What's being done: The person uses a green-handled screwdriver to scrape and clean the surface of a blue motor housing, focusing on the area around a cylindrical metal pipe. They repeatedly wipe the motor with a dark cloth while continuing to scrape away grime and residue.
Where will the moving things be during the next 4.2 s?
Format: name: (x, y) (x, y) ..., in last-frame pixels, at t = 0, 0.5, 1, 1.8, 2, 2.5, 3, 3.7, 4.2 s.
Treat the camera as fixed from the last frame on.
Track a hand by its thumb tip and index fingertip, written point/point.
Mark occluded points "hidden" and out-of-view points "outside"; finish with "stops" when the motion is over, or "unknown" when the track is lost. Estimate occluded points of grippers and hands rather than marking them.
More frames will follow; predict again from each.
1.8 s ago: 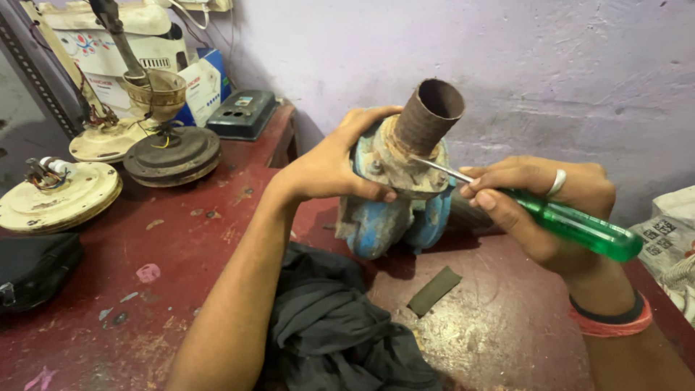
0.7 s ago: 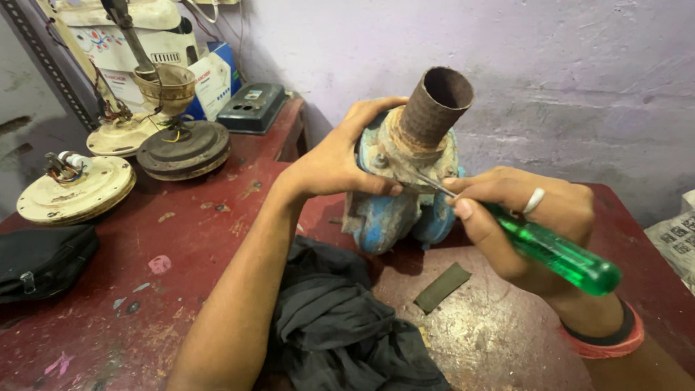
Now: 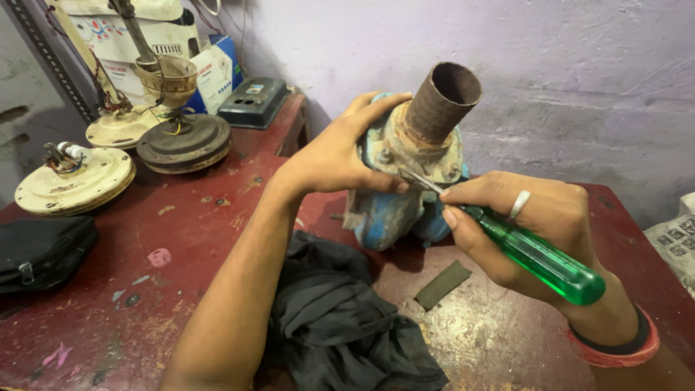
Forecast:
green-handled screwdriver: (500, 231) (488, 227) (432, 202) (340, 35) (344, 24) (325, 52) (324, 48) (344, 48) (328, 39)
blue motor housing with rusty pipe: (410, 172) (408, 173) (396, 172) (406, 169) (406, 169) (410, 172) stops
left hand: (399, 194)/(412, 94) (396, 196)/(408, 95) (384, 191)/(394, 90) (357, 71)/(368, 69) (358, 64)/(376, 68) (367, 69)/(367, 79) (369, 67)/(367, 78) (378, 76)/(378, 84) (358, 68)/(367, 64)
right hand: (453, 209)/(452, 196) (445, 192)/(450, 176) (405, 156)/(418, 169) (551, 102)/(548, 127) (549, 81)/(541, 99) (462, 67)/(457, 83) (463, 75)/(453, 100) (464, 76)/(455, 104) (461, 73)/(452, 97)

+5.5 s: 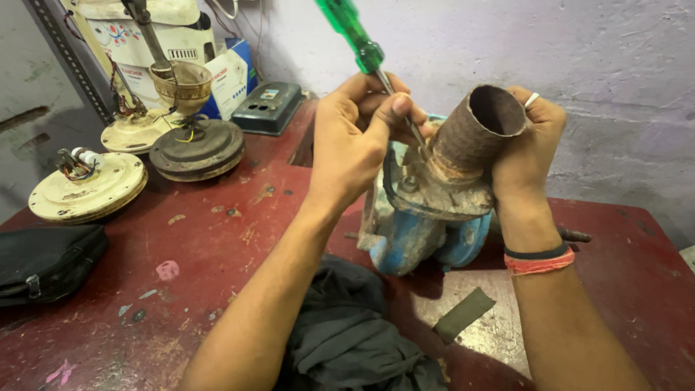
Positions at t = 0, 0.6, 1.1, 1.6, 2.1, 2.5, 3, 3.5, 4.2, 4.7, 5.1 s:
green-handled screwdriver: (370, 58) (364, 60) (364, 60) (371, 60) (364, 62) (345, 56) (354, 55) stops
left hand: (407, 96)/(412, 95) (401, 89)/(404, 87) (401, 90)/(405, 87) (405, 89)/(408, 85) (403, 93)/(407, 89) (389, 80)/(392, 79) (394, 86)/(399, 86) (389, 74)/(394, 72) (389, 82)/(394, 78) (389, 86)/(394, 84) (388, 79)/(392, 77)
right hand: (501, 97)/(491, 119) (501, 97)/(492, 123) (499, 96)/(489, 121) (503, 96)/(488, 119) (500, 95)/(487, 117) (502, 93)/(490, 116) (501, 93)/(489, 117) (501, 94)/(486, 111) (502, 96)/(486, 108) stops

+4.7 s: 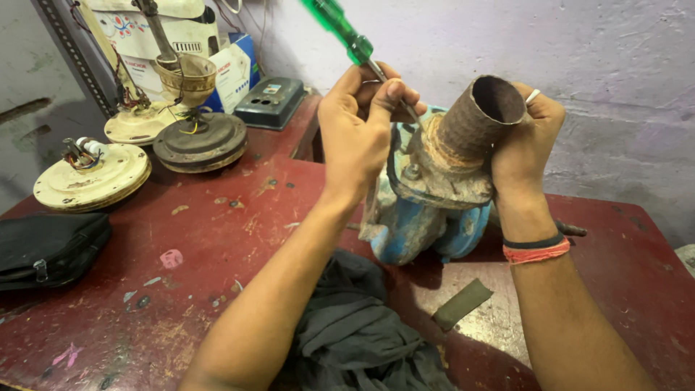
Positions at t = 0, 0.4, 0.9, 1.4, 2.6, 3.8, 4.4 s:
green-handled screwdriver: (359, 50) (360, 51) (362, 45) (372, 43) (375, 62) (376, 56) (360, 46)
left hand: (394, 78)/(398, 76) (393, 71)/(397, 69) (395, 77)/(399, 77) (405, 83)/(410, 84) (410, 103)/(411, 92) (407, 93)/(410, 88) (398, 84)/(399, 80)

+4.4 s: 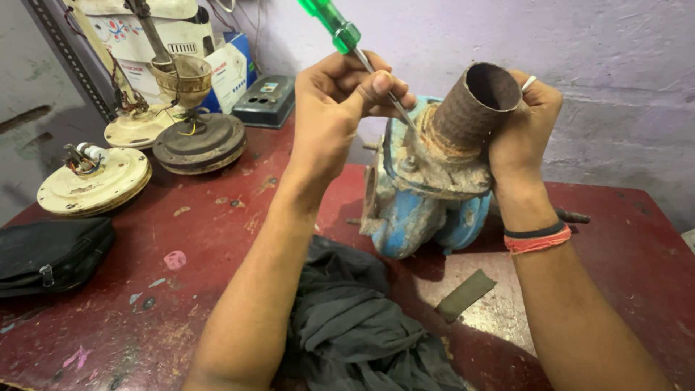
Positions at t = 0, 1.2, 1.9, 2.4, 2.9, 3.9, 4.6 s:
green-handled screwdriver: (347, 38) (392, 60) (377, 47) (353, 40) (383, 53) (391, 50) (541, 226)
left hand: (388, 76)/(389, 72) (418, 103)/(422, 95) (405, 79)/(406, 77) (396, 80)/(396, 77) (411, 91)/(417, 86) (399, 103)/(401, 105) (438, 190)/(444, 156)
right hand: (495, 80)/(483, 95) (495, 81)/(480, 95) (496, 77)/(481, 95) (497, 78)/(483, 96) (497, 78)/(483, 95) (507, 69)/(493, 89) (523, 243)/(533, 211)

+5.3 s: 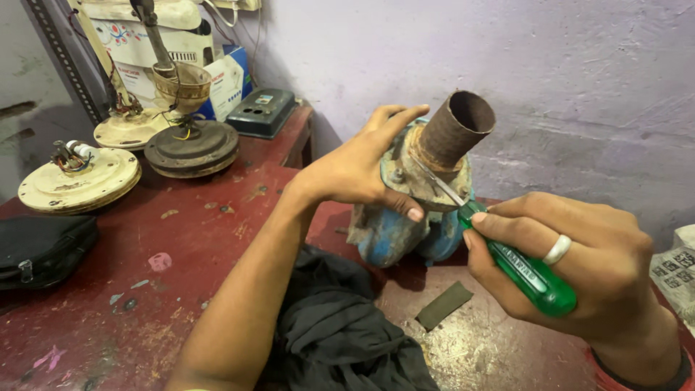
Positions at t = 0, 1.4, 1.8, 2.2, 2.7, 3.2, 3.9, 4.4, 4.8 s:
green-handled screwdriver: (483, 226) (465, 247) (472, 243) (471, 253) (460, 248) (471, 256) (487, 254) (469, 256) (467, 259)
right hand: (471, 237)/(482, 222) (458, 242)/(448, 221) (463, 237)/(454, 217) (458, 244)/(448, 223) (452, 242)/(444, 223) (460, 247)/(449, 226) (471, 247)/(463, 230) (459, 248)/(452, 231) (459, 253)/(450, 234)

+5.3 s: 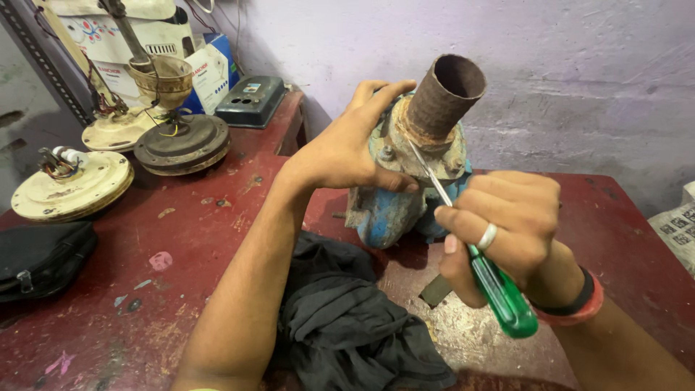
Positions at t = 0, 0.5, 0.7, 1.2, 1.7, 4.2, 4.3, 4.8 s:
green-handled screwdriver: (468, 241) (454, 222) (468, 239) (457, 226) (470, 230) hidden hidden outside
blue motor housing with rusty pipe: (409, 167) (408, 168) (410, 169) (407, 168) (411, 169) (437, 173) stops
dark cloth: (342, 318) (342, 318) (342, 318) (342, 318) (342, 318) (370, 345) (369, 336) (358, 272)
left hand: (411, 194)/(414, 81) (409, 194)/(415, 82) (410, 194)/(414, 83) (411, 193)/(415, 82) (410, 194)/(416, 80) (384, 334)/(384, 297) (365, 297)/(369, 266) (400, 121)/(390, 103)
right hand: (455, 231)/(447, 214) (443, 220)/(433, 202) (451, 227)/(443, 212) (446, 225)/(436, 206) (454, 221)/(444, 209) unknown

